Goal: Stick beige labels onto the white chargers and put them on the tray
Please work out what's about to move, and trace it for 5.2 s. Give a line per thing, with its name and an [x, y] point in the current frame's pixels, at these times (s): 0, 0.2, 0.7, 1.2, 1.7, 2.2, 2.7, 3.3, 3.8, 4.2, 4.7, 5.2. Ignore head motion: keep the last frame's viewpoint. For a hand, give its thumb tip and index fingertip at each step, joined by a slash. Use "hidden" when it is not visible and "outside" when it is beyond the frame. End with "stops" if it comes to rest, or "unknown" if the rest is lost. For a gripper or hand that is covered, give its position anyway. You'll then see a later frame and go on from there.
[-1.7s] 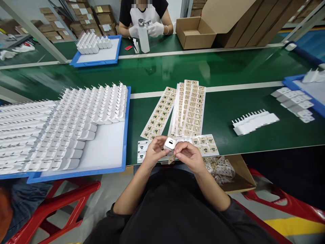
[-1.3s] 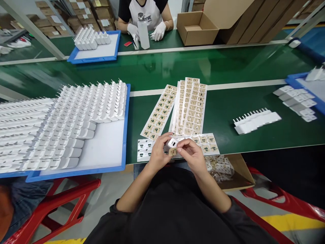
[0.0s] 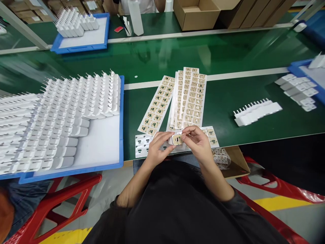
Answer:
white charger: [175, 139] [175, 139] [174, 140] [173, 138] [172, 140] [170, 138] [172, 139] [171, 139] [168, 134] [171, 135] [179, 147] [231, 128]
beige label: [177, 139] [177, 139] [176, 140] [174, 138] [172, 141] [170, 139] [171, 141] [172, 140] [188, 169] hidden hidden hidden
left hand: [176, 145]/[175, 133] [176, 145]/[175, 133] [176, 145]/[176, 134] [172, 143]/[169, 134] [171, 142]/[169, 140] [171, 143]/[165, 137] [171, 143]/[168, 139] [172, 143]/[168, 138] [170, 140]/[166, 131] [169, 140]/[167, 130] [175, 149]/[170, 133] [176, 147]/[172, 131]
right hand: [181, 135]/[183, 132] [181, 135]/[183, 133] [179, 135]/[181, 132] [174, 142]/[175, 132] [173, 135]/[174, 135] [172, 140]/[171, 133] [172, 135]/[173, 135] [175, 134]/[173, 134] [188, 162]/[188, 164] [232, 149]/[231, 148] [183, 158]/[183, 142] [220, 132]/[226, 123]

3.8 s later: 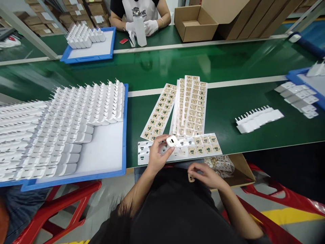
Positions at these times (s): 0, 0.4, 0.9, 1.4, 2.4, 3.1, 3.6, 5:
white charger: [172, 141] [172, 142] [177, 154] [228, 135] [265, 118] [262, 117] stops
partly used label sheet: [194, 146] [194, 146] [194, 146] [194, 151] [193, 152] [190, 147] [192, 153] [190, 144]
left hand: [173, 147]/[168, 138] [172, 147]/[170, 136] [178, 156]/[172, 140] [178, 154]/[174, 138] [176, 150]/[173, 138] [185, 154]/[186, 144] [186, 161]/[188, 149] [87, 140]/[83, 137]
right hand: [191, 170]/[191, 172] [235, 156]/[234, 155] [186, 166]/[186, 149] [223, 139]/[228, 130] [254, 118]/[272, 111] [196, 151]/[191, 145] [192, 161]/[188, 157] [187, 147]/[186, 145]

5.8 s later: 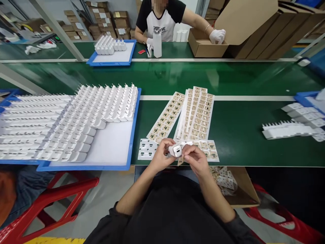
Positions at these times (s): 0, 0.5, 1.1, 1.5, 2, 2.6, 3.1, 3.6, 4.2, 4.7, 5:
white charger: [176, 150] [170, 147] [173, 149] [173, 149] [173, 149] [172, 150] [173, 149] [172, 150] [172, 150] [171, 146] [171, 145]
beige label: [181, 160] [179, 158] [175, 149] [176, 149] [175, 150] [174, 150] [174, 150] [172, 153] [173, 151] [185, 187] [219, 174]
left hand: [179, 156]/[172, 147] [177, 153]/[174, 141] [178, 155]/[176, 141] [178, 156]/[177, 143] [179, 156]/[177, 144] [178, 156]/[176, 145] [176, 154]/[173, 147] [176, 156]/[172, 149] [177, 156]/[172, 147] [175, 152]/[170, 143] [175, 152]/[171, 141]
right hand: [184, 156]/[185, 156] [181, 152]/[183, 152] [180, 145]/[182, 144] [180, 145]/[181, 144] [179, 145]/[180, 145] [176, 146]/[176, 144] [171, 149]/[174, 146] [175, 148]/[175, 148] [177, 148]/[175, 145] [188, 180]/[187, 181] [213, 168]/[215, 171]

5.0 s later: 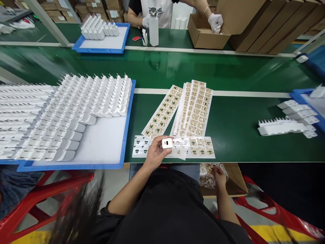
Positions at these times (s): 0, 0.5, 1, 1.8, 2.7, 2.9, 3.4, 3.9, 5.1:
white charger: [167, 143] [172, 151] [209, 144] [256, 133] stops
beige label: hidden hidden hidden hidden hidden hidden [205, 158] [186, 149] [178, 161]
partly used label sheet: [188, 147] [188, 147] [188, 147] [187, 149] [188, 157] [188, 157] [185, 145] [187, 142] [187, 142]
left hand: [171, 150]/[167, 138] [177, 159]/[170, 139] [176, 160]/[173, 139] [183, 155]/[187, 145] [183, 163]/[187, 157] [183, 163]/[188, 157] [180, 152]/[182, 145] [109, 121]/[98, 108] [177, 156]/[172, 141]
right hand: [209, 164]/[210, 166] [223, 161]/[231, 153] [208, 150]/[213, 142] [203, 144]/[199, 139] [194, 165]/[190, 158] [195, 164]/[191, 161] [208, 157]/[207, 157] [190, 149]/[188, 148] [183, 155]/[182, 156]

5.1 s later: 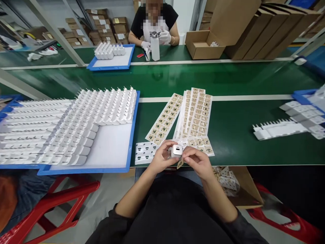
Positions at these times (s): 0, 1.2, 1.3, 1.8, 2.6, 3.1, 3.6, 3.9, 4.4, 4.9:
beige label: [180, 163] [180, 151] [179, 151] [179, 151] [178, 151] [178, 151] [178, 151] [179, 151] stops
right hand: [185, 157]/[183, 158] [185, 147]/[184, 149] [185, 147]/[183, 148] [184, 147]/[183, 148] [183, 147]/[183, 148] [182, 148]/[182, 148] [183, 148]/[181, 149] [183, 148]/[181, 147] [181, 157]/[177, 158] [185, 148]/[185, 148]

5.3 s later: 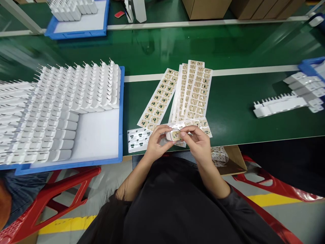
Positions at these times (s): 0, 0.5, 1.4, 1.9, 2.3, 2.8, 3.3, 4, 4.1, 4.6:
beige label: [176, 135] [175, 136] [175, 136] [175, 136] [176, 136] [175, 136] [175, 137] [176, 136] [174, 141] [173, 141]
left hand: [175, 142]/[171, 131] [175, 142]/[171, 131] [175, 142]/[172, 130] [175, 142]/[173, 131] [175, 142]/[172, 131] [175, 142]/[172, 131] [174, 143]/[170, 133] [174, 142]/[172, 135] [174, 142]/[172, 136] [173, 142]/[172, 138]
right hand: [181, 132]/[180, 132] [181, 132]/[180, 132] [181, 132]/[180, 133] [181, 132]/[180, 132] [180, 132]/[180, 132] [179, 132]/[177, 132] [176, 131]/[174, 130] [171, 137]/[175, 134] [173, 135]/[175, 134] [176, 135]/[174, 135]

